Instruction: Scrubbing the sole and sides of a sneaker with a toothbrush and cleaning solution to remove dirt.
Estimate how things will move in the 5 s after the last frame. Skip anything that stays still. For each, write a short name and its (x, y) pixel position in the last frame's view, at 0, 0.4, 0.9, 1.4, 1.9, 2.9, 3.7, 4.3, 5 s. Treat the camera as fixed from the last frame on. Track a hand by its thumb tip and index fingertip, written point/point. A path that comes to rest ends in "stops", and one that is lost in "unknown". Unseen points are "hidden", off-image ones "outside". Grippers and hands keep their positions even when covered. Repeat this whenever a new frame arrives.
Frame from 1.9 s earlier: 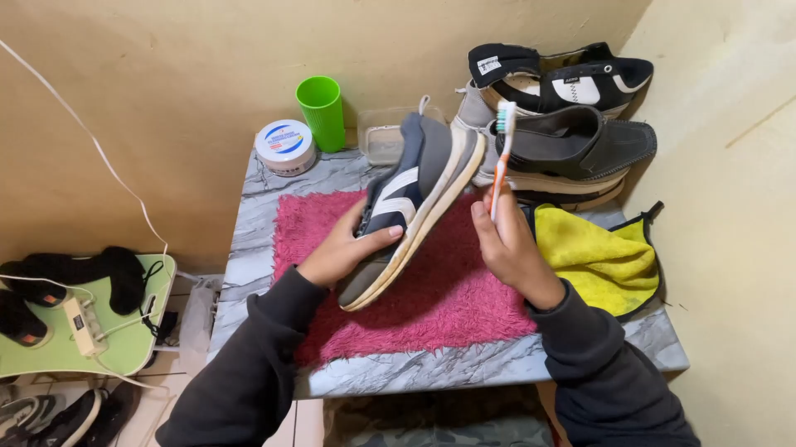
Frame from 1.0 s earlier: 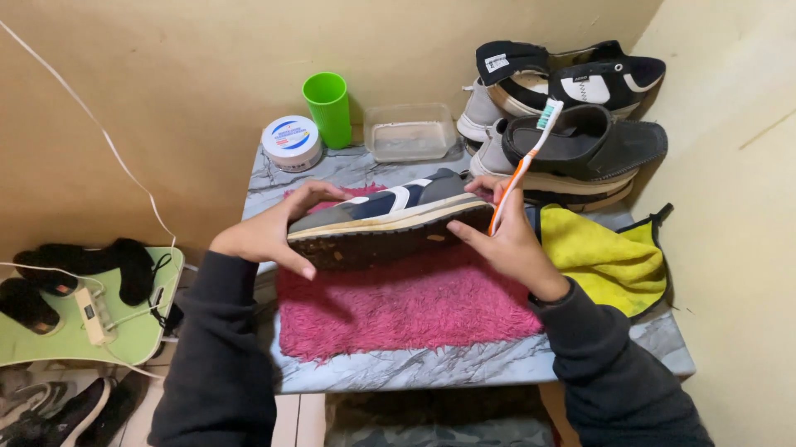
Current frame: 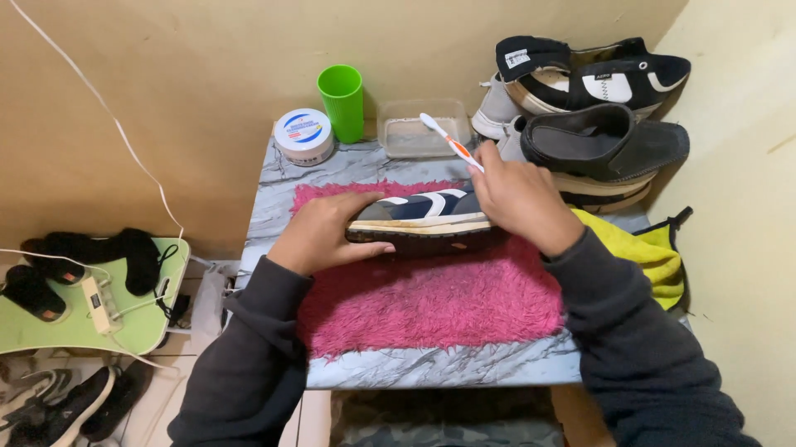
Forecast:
orange and white toothbrush: (465, 154) (436, 135) (445, 142) (451, 153) (453, 201) (434, 211) (421, 213) (447, 205) (455, 201)
black leather loafer: (603, 144) (603, 144) (603, 144) (629, 190) (624, 195) stops
left hand: (388, 251)/(385, 197) (389, 252)/(384, 201) (389, 250)/(388, 197) (389, 246)/(391, 198) (391, 250)/(384, 195) (395, 245)/(378, 216) (391, 243)/(380, 174) stops
right hand: (471, 173)/(480, 165) (442, 133)/(447, 140) (449, 145)/(451, 149) (464, 162)/(453, 153) (485, 202)/(453, 193) (463, 216)/(433, 208) (453, 221)/(424, 212) (478, 208)/(446, 201) (491, 205)/(459, 198)

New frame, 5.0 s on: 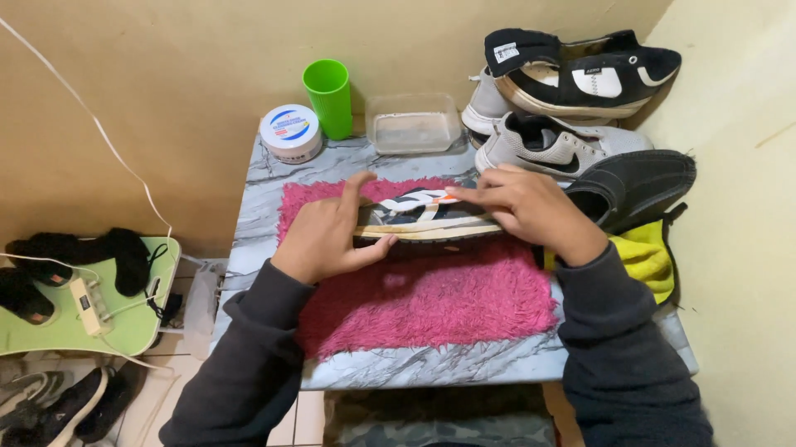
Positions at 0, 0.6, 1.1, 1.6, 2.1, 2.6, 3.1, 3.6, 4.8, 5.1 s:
orange and white toothbrush: (445, 200) (415, 218) (417, 220) (435, 214) (434, 208) (411, 218) (413, 224) (412, 222) (429, 218) (422, 218)
left hand: (391, 246)/(371, 176) (392, 246)/(373, 181) (392, 250)/(365, 188) (392, 253)/(362, 190) (381, 256)/(366, 193) (385, 256)/(357, 192) (385, 255)/(370, 193) (387, 256)/(381, 210) stops
right hand: (482, 203)/(450, 197) (449, 229)/(415, 217) (455, 226)/(420, 217) (470, 217)/(439, 209) (463, 218)/(438, 204) (443, 226)/(415, 214) (446, 229)/(417, 221) (447, 223)/(417, 218) (465, 219)/(432, 214) (458, 224)/(424, 215)

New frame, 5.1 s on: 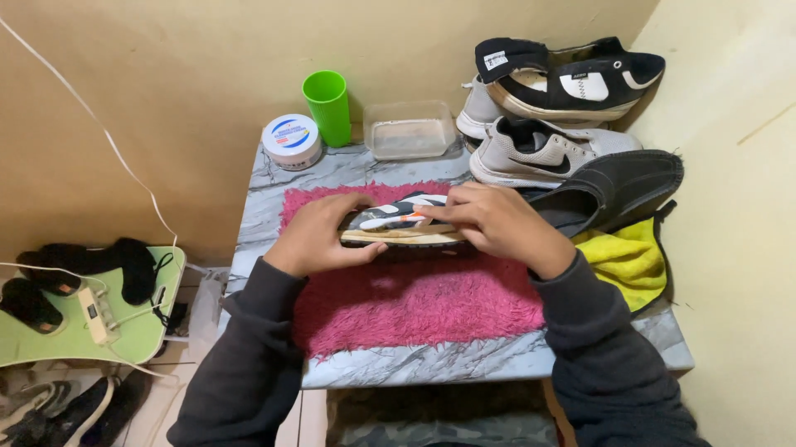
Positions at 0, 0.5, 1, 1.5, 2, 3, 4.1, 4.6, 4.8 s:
orange and white toothbrush: (417, 217) (429, 205) (422, 214) (475, 202) (462, 205) (415, 218) (489, 199) (464, 191) (440, 202)
left hand: (381, 253)/(377, 207) (387, 252)/(380, 188) (391, 251)/(385, 189) (394, 256)/(382, 185) (393, 256)/(390, 195) (388, 261)/(374, 174) (389, 262)/(381, 195) (389, 260)/(384, 201) (390, 263)/(386, 204)
right hand: (452, 222)/(419, 214) (462, 206)/(430, 200) (453, 218)/(422, 212) (502, 204)/(475, 200) (490, 209)/(463, 201) (442, 222)/(418, 213) (515, 203)/(489, 198) (492, 201)/(467, 192) (470, 214)/(444, 202)

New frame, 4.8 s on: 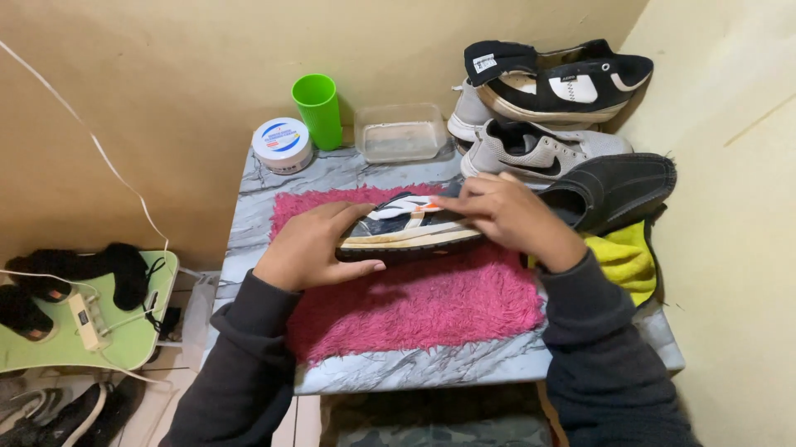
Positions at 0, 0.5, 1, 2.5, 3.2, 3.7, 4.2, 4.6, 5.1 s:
orange and white toothbrush: (430, 206) (448, 204) (479, 207) (420, 221) (460, 197) (454, 208) (456, 213) (480, 204) (481, 202)
left hand: (380, 268)/(376, 209) (380, 268)/(374, 211) (379, 268)/(374, 211) (369, 245)/(355, 221) (371, 244)/(370, 205) (374, 250)/(374, 213) (372, 247)/(379, 204) (373, 247)/(379, 208) (365, 227)/(364, 176)
right hand: (460, 217)/(434, 206) (480, 213)/(452, 204) (508, 212)/(479, 206) (434, 226)/(431, 223) (473, 205)/(467, 199) (463, 216)/(458, 209) (461, 217)/(460, 213) (495, 209)/(490, 204) (493, 206)/(488, 200)

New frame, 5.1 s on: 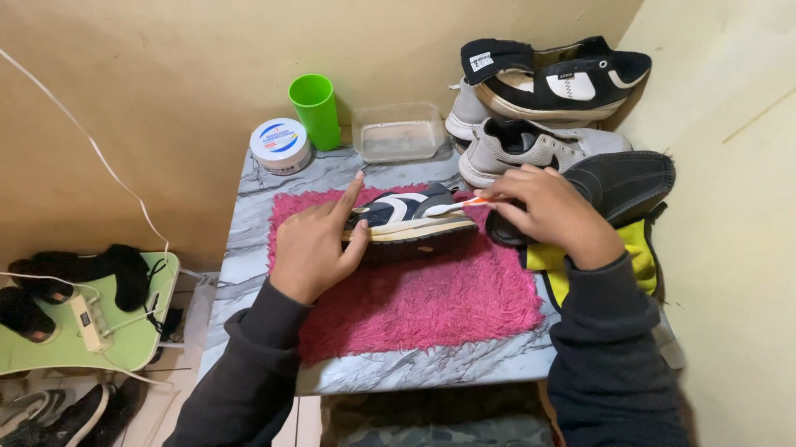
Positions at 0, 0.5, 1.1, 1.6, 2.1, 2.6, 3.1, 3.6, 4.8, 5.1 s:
navy, grey and white sneaker: (398, 217) (399, 221) (392, 222) (389, 234) (388, 233) (392, 237) (393, 235) (391, 233) (397, 227) (399, 220)
orange and white toothbrush: (480, 201) (483, 187) (423, 209) (420, 212) (420, 219) (422, 226) (424, 231) (391, 240) (449, 239) (501, 205)
left hand: (364, 227)/(362, 176) (365, 230)/(369, 195) (366, 237)/(363, 182) (368, 259)/(353, 171) (369, 260)/(344, 167) (369, 267)/(353, 173) (369, 263)/(354, 174) (371, 261)/(354, 173) (367, 257)/(356, 178) (370, 251)/(360, 178)
right hand: (492, 205)/(486, 200) (495, 196)/(491, 190) (435, 223)/(428, 216) (429, 221)/(425, 216) (434, 227)/(424, 217) (437, 231)/(424, 225) (446, 237)/(423, 229) (418, 248)/(391, 238) (470, 248)/(445, 237) (523, 215)/(500, 198)

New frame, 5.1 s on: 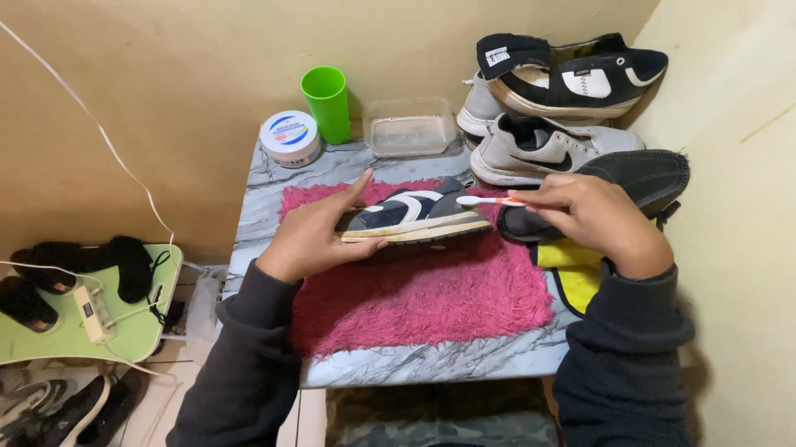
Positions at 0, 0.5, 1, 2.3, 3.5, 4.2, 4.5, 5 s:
navy, grey and white sneaker: (410, 215) (412, 219) (396, 220) (398, 225) (395, 217) stops
orange and white toothbrush: (512, 201) (492, 202) (497, 216) (508, 210) (455, 197) (431, 199) (459, 137) (429, 130)
left hand: (381, 245)/(371, 172) (383, 261)/(378, 179) (359, 256)/(362, 174) (363, 246)/(370, 196) (368, 237)/(365, 204) (367, 240)/(367, 188) stops
right hand: (535, 212)/(512, 195) (508, 212)/(488, 200) (508, 223)/(490, 212) (525, 219)/(505, 209) (471, 211)/(450, 194) (459, 216)/(433, 196) (466, 149)/(459, 135) (438, 135)/(438, 134)

